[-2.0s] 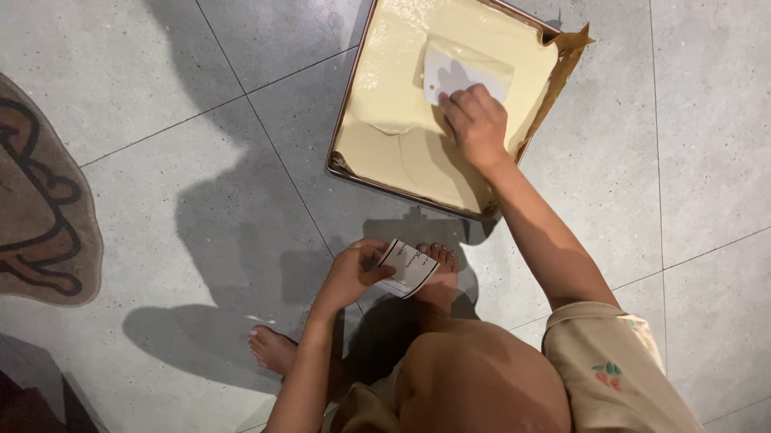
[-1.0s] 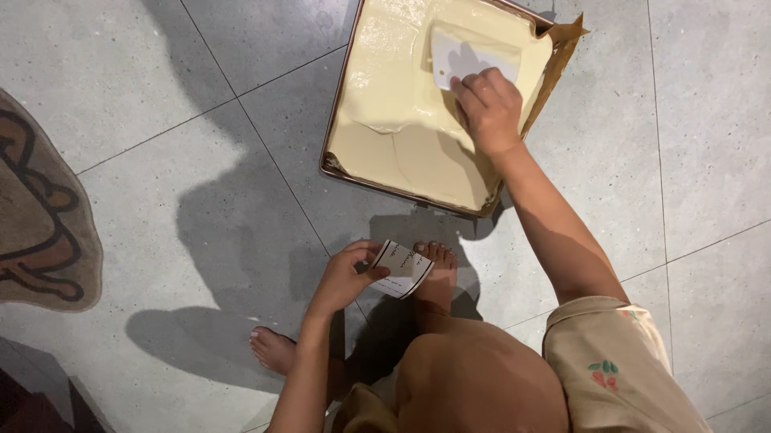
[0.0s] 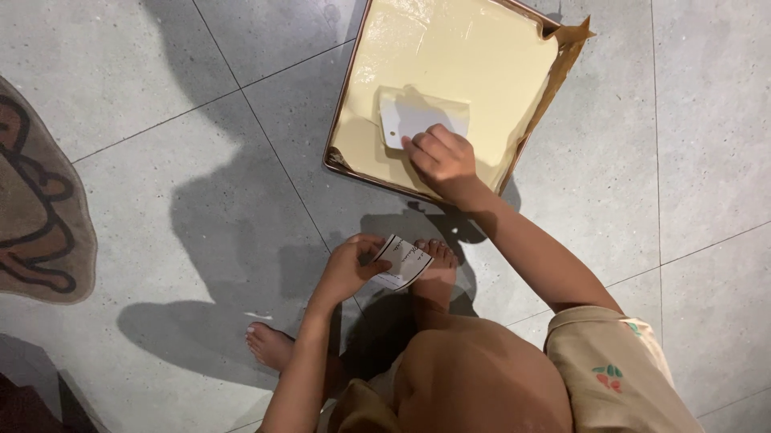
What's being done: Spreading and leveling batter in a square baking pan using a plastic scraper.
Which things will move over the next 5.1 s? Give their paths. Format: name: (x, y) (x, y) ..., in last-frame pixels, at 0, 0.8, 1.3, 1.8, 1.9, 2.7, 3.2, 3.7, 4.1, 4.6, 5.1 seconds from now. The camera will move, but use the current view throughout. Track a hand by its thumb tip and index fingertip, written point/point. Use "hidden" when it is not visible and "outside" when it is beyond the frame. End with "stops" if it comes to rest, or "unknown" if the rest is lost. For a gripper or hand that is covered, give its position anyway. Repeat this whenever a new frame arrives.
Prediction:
white plastic scraper: (423, 121) (402, 100) (378, 149) (392, 133) (395, 134) (407, 133) (405, 137) (403, 138) (401, 139) (399, 142) (430, 125)
small white card with black script and border lines: (401, 262) (378, 211) (377, 215) (370, 203) (359, 202) (304, 226) stops
left hand: (389, 264)/(380, 259) (366, 212)/(359, 214) (364, 211)/(361, 204) (360, 211)/(355, 206) (346, 211)/(343, 203) (323, 150)/(318, 146) (320, 155)/(327, 152) (339, 148)/(327, 154) (331, 147)/(326, 148) (322, 154)/(317, 146) (307, 171)/(299, 163)
right hand: (406, 143)/(405, 139) (387, 124)/(381, 117) (374, 177)/(366, 168) (381, 158)/(377, 154) (387, 160)/(380, 155) (401, 158)/(395, 154) (395, 156)/(397, 157) (393, 157)/(395, 158) (392, 160)/(393, 157) (390, 160)/(390, 159) (412, 146)/(418, 150)

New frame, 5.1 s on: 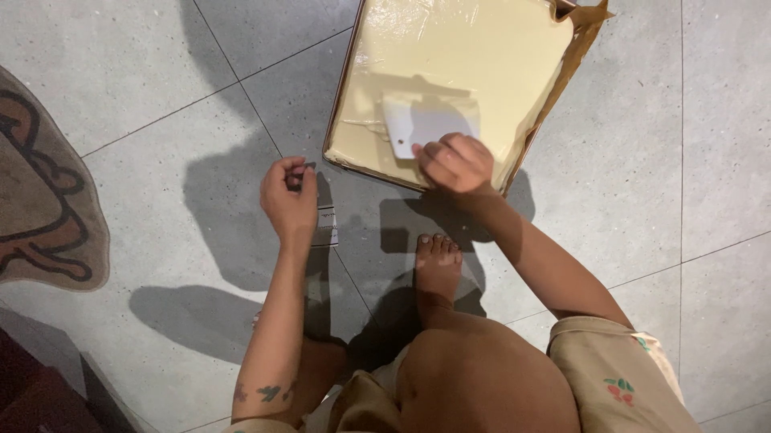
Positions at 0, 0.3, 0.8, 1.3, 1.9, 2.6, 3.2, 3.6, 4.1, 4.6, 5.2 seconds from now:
white plastic scraper: (431, 125) (472, 89) (436, 125) (394, 160) (379, 174) (377, 177) (374, 178) (371, 179) (375, 177) (480, 147) (439, 133)
left hand: (309, 171)/(300, 164) (287, 212)/(279, 204) (357, 198)/(354, 187) (369, 174)/(378, 187) (358, 191)/(368, 205) (355, 195)/(365, 211) (352, 197)/(362, 213) (349, 199)/(361, 214) (354, 199)/(366, 214) (438, 221)/(447, 222) (372, 228)/(380, 222)
right hand: (413, 147)/(419, 151) (450, 113)/(451, 116) (419, 146)/(421, 150) (428, 151)/(431, 142) (578, 29)/(578, 25) (605, 14)/(604, 7) (598, 28)/(603, 24) (594, 30)/(604, 11) (551, 105)/(562, 95) (497, 175)/(494, 172) (461, 134)/(461, 130)

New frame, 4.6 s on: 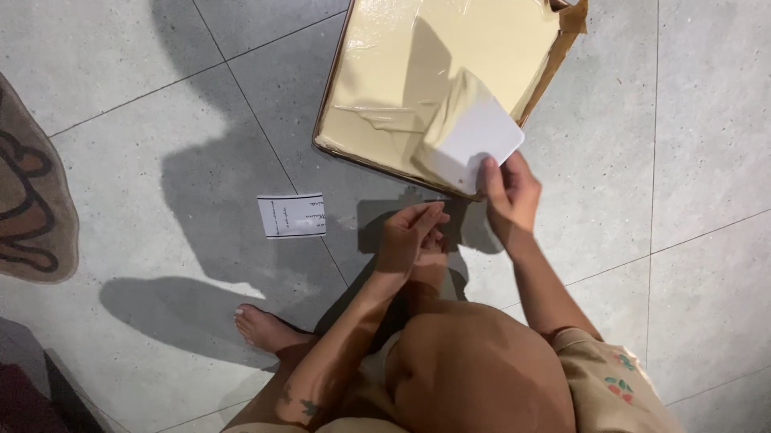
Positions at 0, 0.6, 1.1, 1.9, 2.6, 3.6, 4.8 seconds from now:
white plastic scraper: (470, 135) (430, 120) (435, 98) (473, 22) (468, 38) (415, 164) (387, 126)
left hand: (427, 209)/(436, 211) (360, 218)/(367, 212) (344, 219)/(352, 212) (345, 221)/(351, 213) (344, 220)/(352, 212) (333, 220)/(340, 212) (291, 226)/(282, 205)
right hand: (486, 163)/(483, 159) (452, 121)/(452, 117) (444, 134)/(447, 100) (471, 53)/(464, 17) (466, 68)/(454, 34) (416, 194)/(403, 167) (394, 150)/(370, 126)

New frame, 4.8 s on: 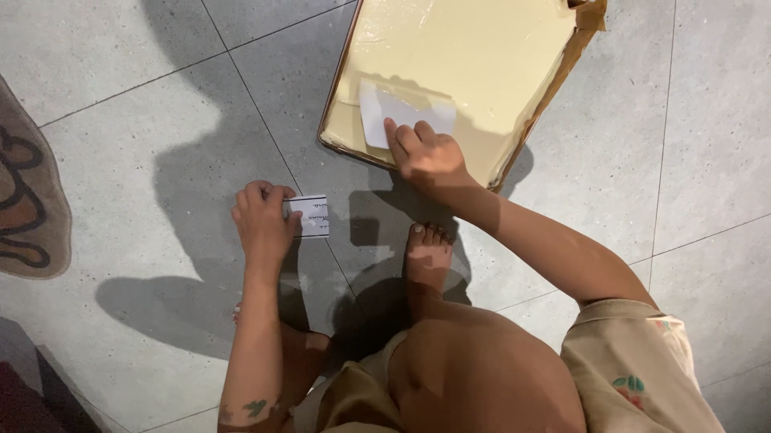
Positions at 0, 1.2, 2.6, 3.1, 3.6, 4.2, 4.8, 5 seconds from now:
white plastic scraper: (406, 117) (437, 115) (468, 141) (472, 130) (454, 115) (437, 165) (520, 97) (471, 123)
small white card with black script and border lines: (298, 216) (403, 179) (376, 138) (363, 161) (395, 176) (378, 155) (348, 140) (349, 141)
left hand: (298, 216)/(290, 194) (368, 198)/(372, 192) (347, 160)/(348, 157) (336, 175)/(339, 172) (361, 189)/(364, 186) (354, 169)/(358, 167) (328, 146)/(318, 142) (331, 150)/(323, 146)
right hand: (410, 141)/(389, 115) (462, 118)/(449, 119) (498, 138)/(489, 139) (516, 139)/(487, 131) (499, 118)/(472, 111) (464, 160)/(452, 158) (535, 130)/(531, 125) (492, 142)/(487, 137)

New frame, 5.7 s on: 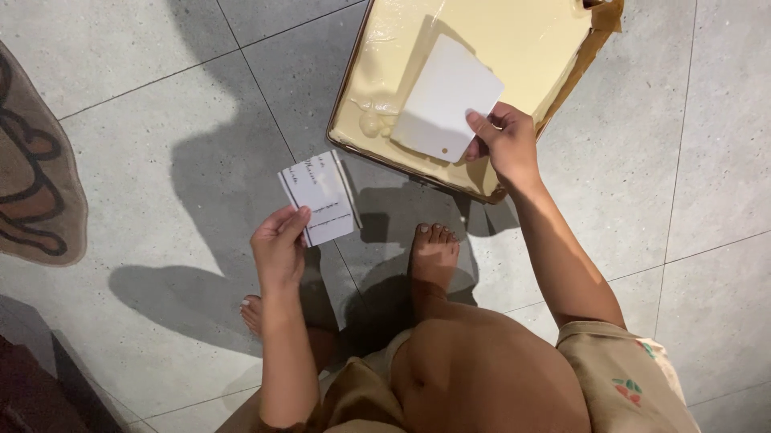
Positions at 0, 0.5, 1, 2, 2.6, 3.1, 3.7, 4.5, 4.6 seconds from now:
white plastic scraper: (446, 100) (413, 96) (407, 94) (543, 159) (470, 117) (386, 89) (419, 112) (522, 164) (533, 165)
small white card with black script and border lines: (319, 198) (299, 195) (301, 192) (294, 190) stops
left hand: (305, 212)/(302, 206) (281, 211)/(278, 206) (282, 209)/(278, 202) (277, 207)/(274, 202) stops
right hand: (468, 112)/(464, 118) (434, 110)/(430, 113) (432, 109)/(428, 114) (563, 175)/(559, 173) (492, 132)/(487, 141) (406, 100)/(402, 104) (439, 126)/(435, 125) (543, 175)/(538, 175) (554, 178)/(550, 180)

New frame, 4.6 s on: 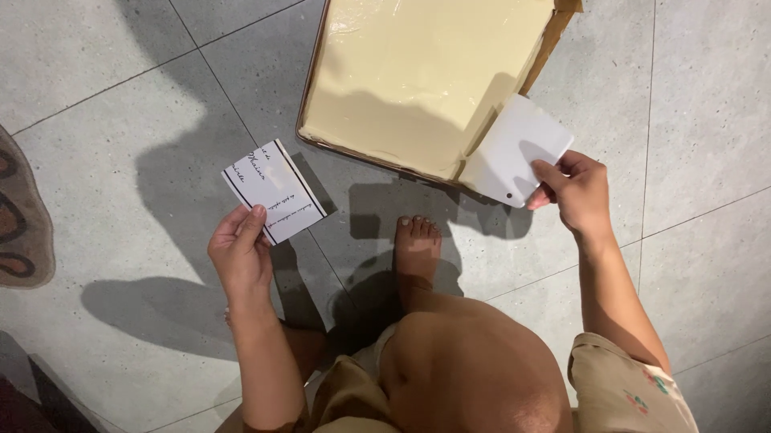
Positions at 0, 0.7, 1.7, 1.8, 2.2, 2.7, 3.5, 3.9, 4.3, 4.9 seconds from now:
white plastic scraper: (517, 152) (513, 188) (490, 220) (491, 222) (516, 235) (537, 228) (534, 231) (553, 213) (550, 207) (518, 180)
small white card with black script and border lines: (273, 191) (340, 185) (463, 197) (464, 192) (467, 165) (466, 155) (473, 97) (476, 117) (460, 171) (467, 183)
left hand: (258, 209)/(252, 203) (314, 196)/(305, 187) (433, 208)/(442, 204) (436, 203)/(445, 197) (448, 163)/(451, 162) (426, 103)/(411, 113) (462, 80)/(462, 82) (453, 94)/(451, 100) (434, 170)/(447, 172) (441, 180)/(452, 180)
right hand: (538, 164)/(534, 165) (541, 187)/(537, 180) (516, 214)/(512, 209) (517, 216)/(512, 211) (540, 233)/(542, 224) (567, 223)/(564, 218) (563, 230)/(560, 223) (569, 223)/(566, 219) (577, 212)/(568, 208) (541, 187)/(538, 185)

